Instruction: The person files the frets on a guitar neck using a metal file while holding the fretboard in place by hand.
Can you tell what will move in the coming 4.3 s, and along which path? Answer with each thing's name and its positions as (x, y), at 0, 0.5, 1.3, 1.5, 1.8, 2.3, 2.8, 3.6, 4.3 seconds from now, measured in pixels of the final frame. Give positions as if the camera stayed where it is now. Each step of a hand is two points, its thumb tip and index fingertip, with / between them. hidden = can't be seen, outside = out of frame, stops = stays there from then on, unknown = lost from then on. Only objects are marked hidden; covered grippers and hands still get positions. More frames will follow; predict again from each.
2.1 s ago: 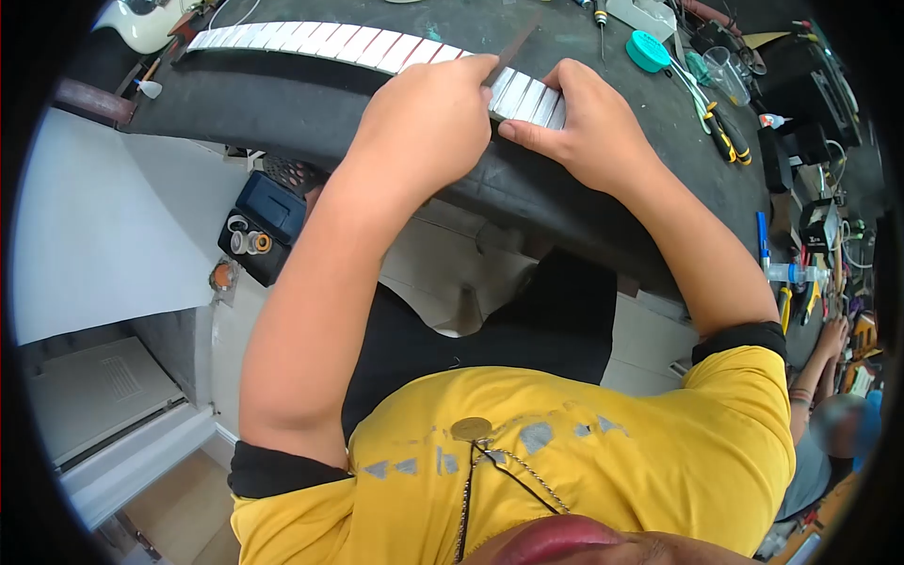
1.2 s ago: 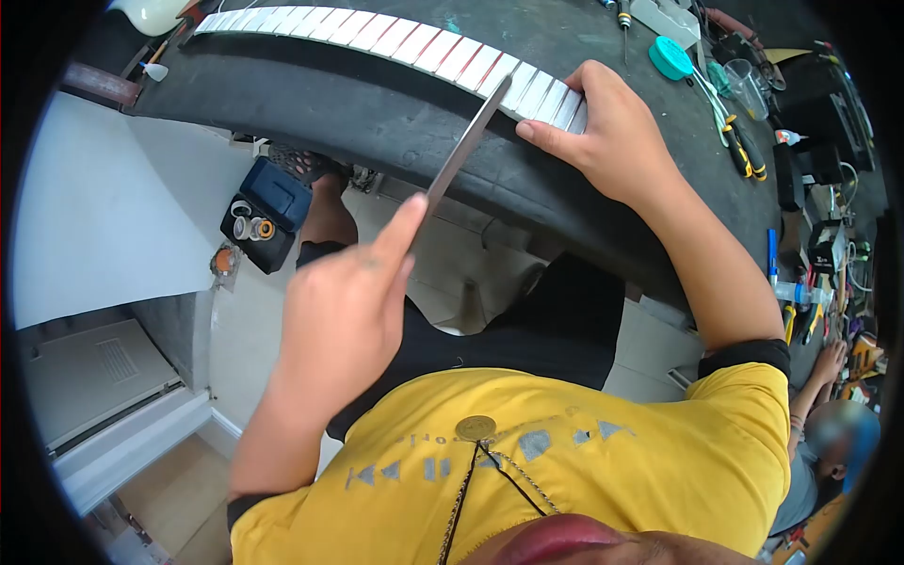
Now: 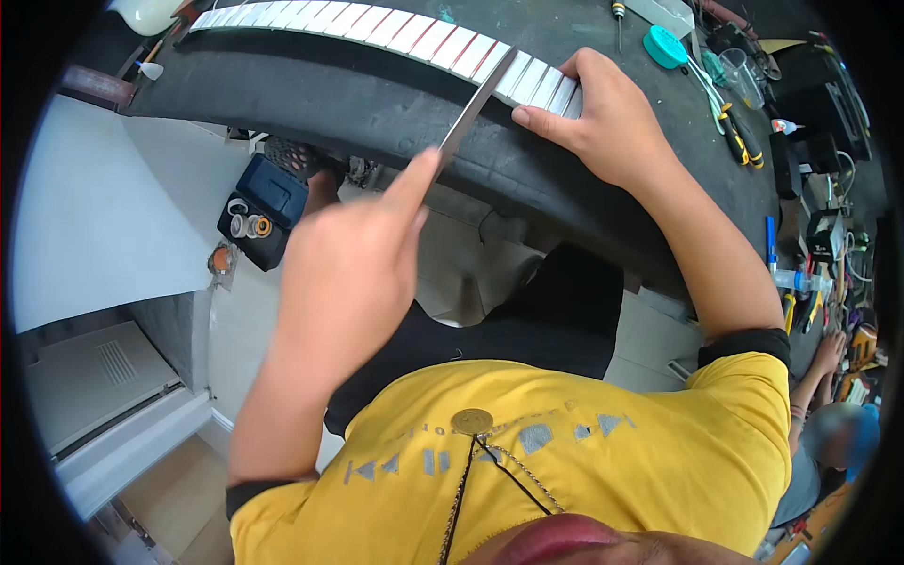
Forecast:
metal file: (463, 123) (440, 163) (526, 38) (461, 129) (505, 62) (479, 98) (408, 206) (473, 108) (431, 184)
left hand: (407, 214)/(433, 155) (396, 269)/(405, 206) (489, 84)/(497, 57) (405, 228)/(430, 162) (467, 124)/(481, 81) (429, 185)/(451, 127) (369, 302)/(379, 238) (420, 194)/(443, 135) (389, 292)/(400, 215)

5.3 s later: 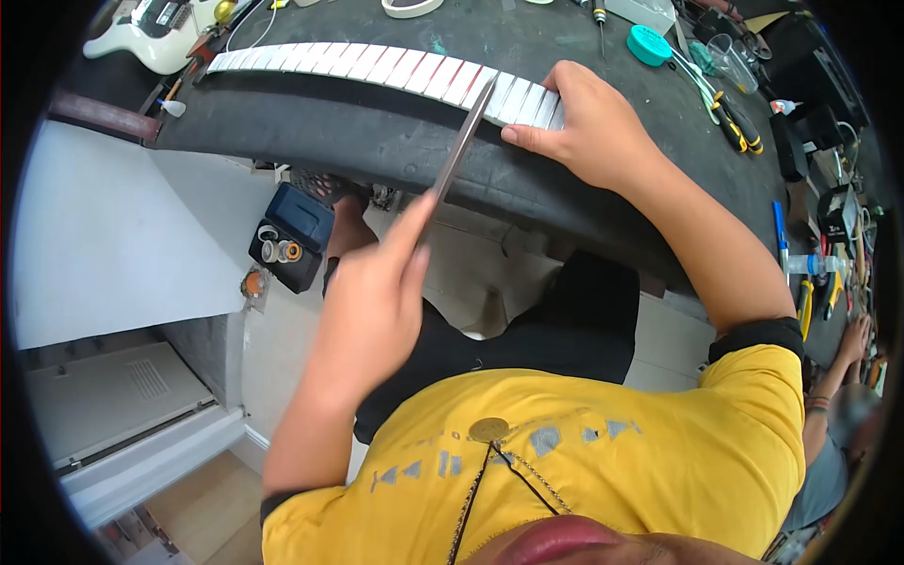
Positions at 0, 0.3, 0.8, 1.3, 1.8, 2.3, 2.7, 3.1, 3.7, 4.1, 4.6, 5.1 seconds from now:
metal file: (453, 161) (489, 88) (474, 121) (413, 282) (401, 199) (454, 199) (489, 143) (458, 211) (444, 243) (446, 193) (472, 136) (485, 112)
left hand: (419, 248)/(431, 189) (467, 130)/(476, 85) (446, 171)/(463, 120) (386, 364)/(391, 311) (383, 297)/(382, 244) (412, 304)/(428, 244) (448, 229)/(463, 173) (422, 300)/(437, 241) (410, 328)/(420, 265) (409, 298)/(425, 233) (432, 240)/(444, 175) (441, 196)/(456, 140)
right hand: (508, 133)/(559, 100) (509, 133)/(559, 100) (512, 130)/(560, 96) (511, 132)/(558, 97) (525, 142)/(565, 93) (521, 138)/(565, 99) (516, 139)/(563, 98) (513, 137)/(562, 97) (513, 135)/(562, 99) (502, 132)/(549, 91) stops

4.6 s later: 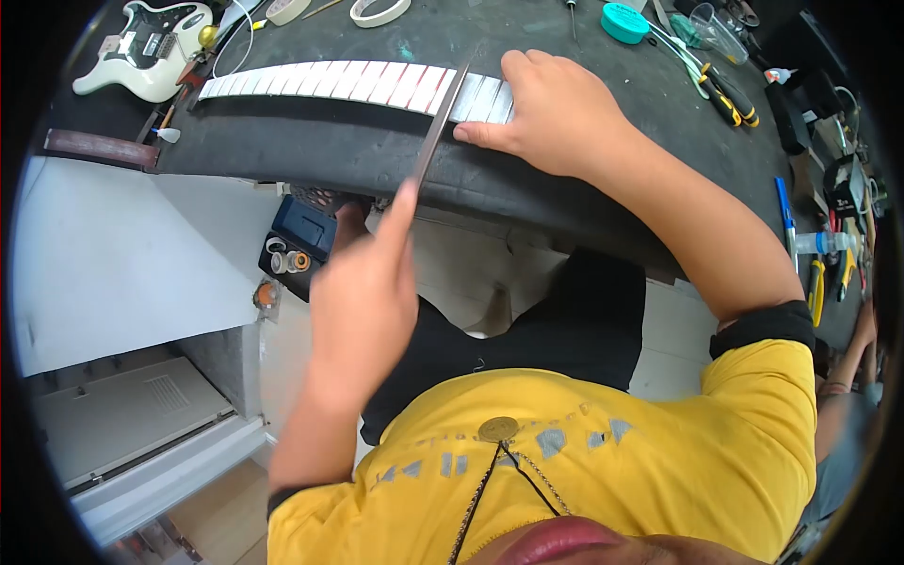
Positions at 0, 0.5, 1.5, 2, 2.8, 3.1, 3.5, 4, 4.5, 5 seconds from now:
metal file: (432, 140) (441, 114) (455, 87) (455, 81) (410, 213) (454, 88) (432, 137) (416, 188) (408, 219) (446, 106)
left hand: (403, 247)/(406, 182) (406, 204)/(415, 146) (430, 141)/(437, 102) (432, 122)/(438, 91) (394, 301)/(392, 245) (432, 142)/(436, 105) (401, 210)/(411, 159) (392, 270)/(396, 208) (381, 316)/(387, 254) (427, 161)/(435, 116)

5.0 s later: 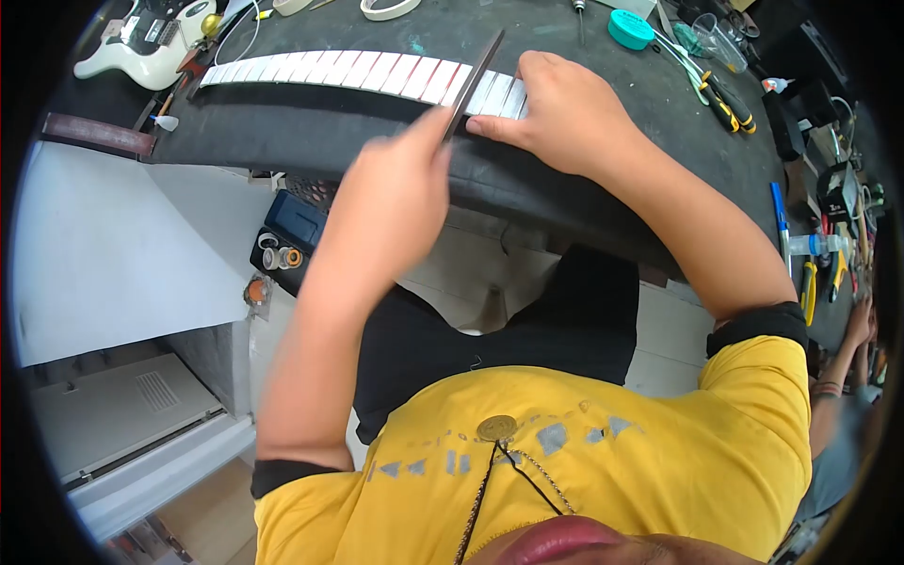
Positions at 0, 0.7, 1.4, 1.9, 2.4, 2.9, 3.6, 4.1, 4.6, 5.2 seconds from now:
metal file: (463, 99) (477, 73) (417, 193) (423, 176) (456, 107) (476, 69) (437, 140) (461, 96) (476, 66) (472, 74)
left hand: (443, 151)/(452, 108) (452, 109)/(457, 75) (388, 274)/(394, 222) (399, 264)/(401, 211) (428, 172)/(434, 127) (456, 111)/(460, 83) (402, 223)/(412, 170) (437, 156)/(447, 110) (457, 106)/(460, 78) (450, 123)/(456, 86)

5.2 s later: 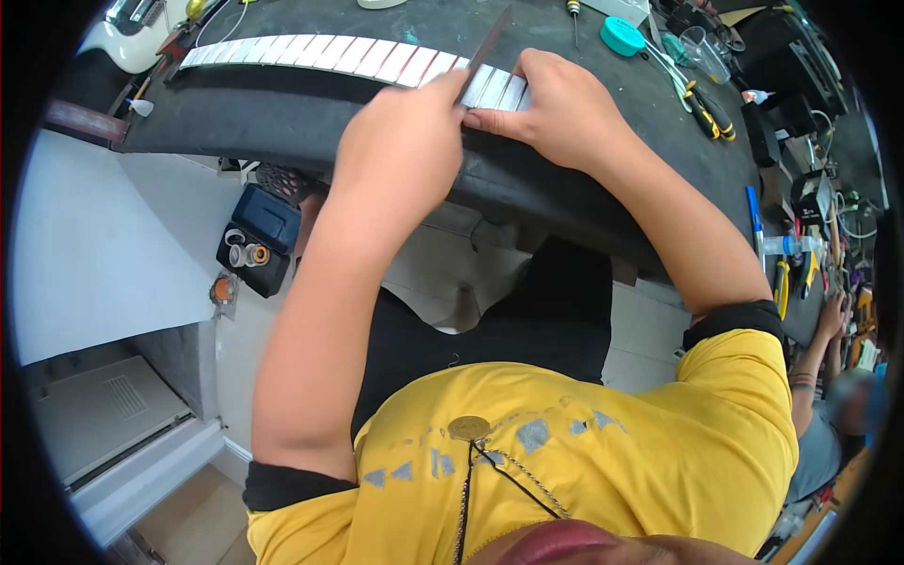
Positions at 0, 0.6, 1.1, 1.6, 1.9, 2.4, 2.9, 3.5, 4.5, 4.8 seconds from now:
metal file: (475, 66) (469, 75) (484, 51) (482, 53) (413, 170) (429, 139) (452, 103) (447, 109) (421, 159) (470, 70)
left hand: (449, 114)/(456, 78) (439, 127)/(448, 87) (457, 92)/(465, 62) (452, 97)/(463, 66) (383, 248)/(388, 195) (391, 227)/(402, 173) (420, 172)/(431, 124) (419, 187)/(426, 136) (387, 248)/(398, 189) (435, 122)/(452, 84)

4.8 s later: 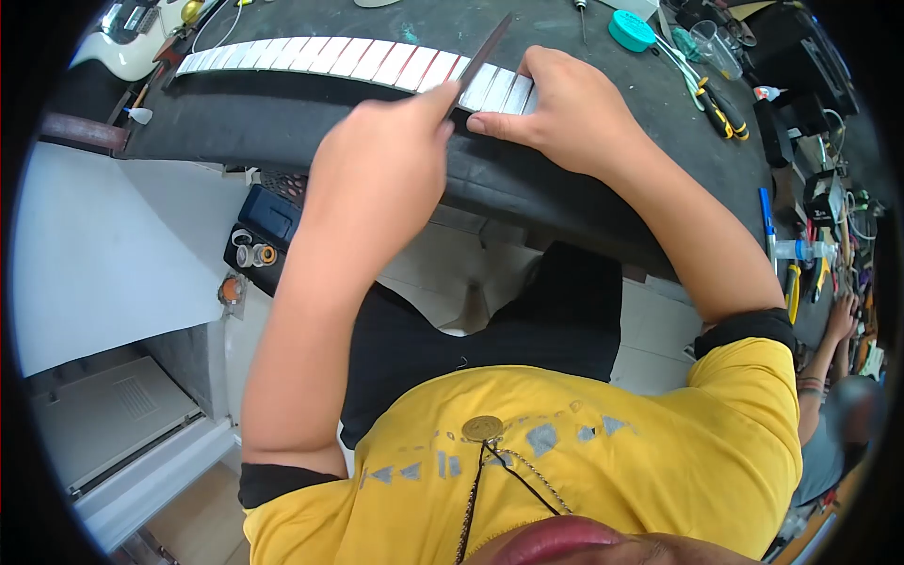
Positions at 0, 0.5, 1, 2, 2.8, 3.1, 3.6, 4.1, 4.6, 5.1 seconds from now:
metal file: (472, 72) (444, 123) (426, 184) (457, 106) (295, 71) (323, 58) (339, 57) (348, 43) (407, 158) (442, 124)
left hand: (436, 129)/(453, 87) (403, 212)/(418, 154) (397, 289)/(400, 212) (431, 182)/(442, 120) (274, 93)/(298, 45) (299, 80)/(315, 33) (320, 71)/(328, 37) (349, 73)/(349, 39) (373, 244)/(377, 195) (406, 198)/(412, 150)
right hand: (478, 123)/(538, 87) (477, 124)/(534, 87) (481, 127)/(537, 87) (484, 126)/(535, 83) (492, 132)/(532, 82) (495, 139)/(528, 82) (490, 136)/(528, 83) (482, 128)/(537, 85) stops

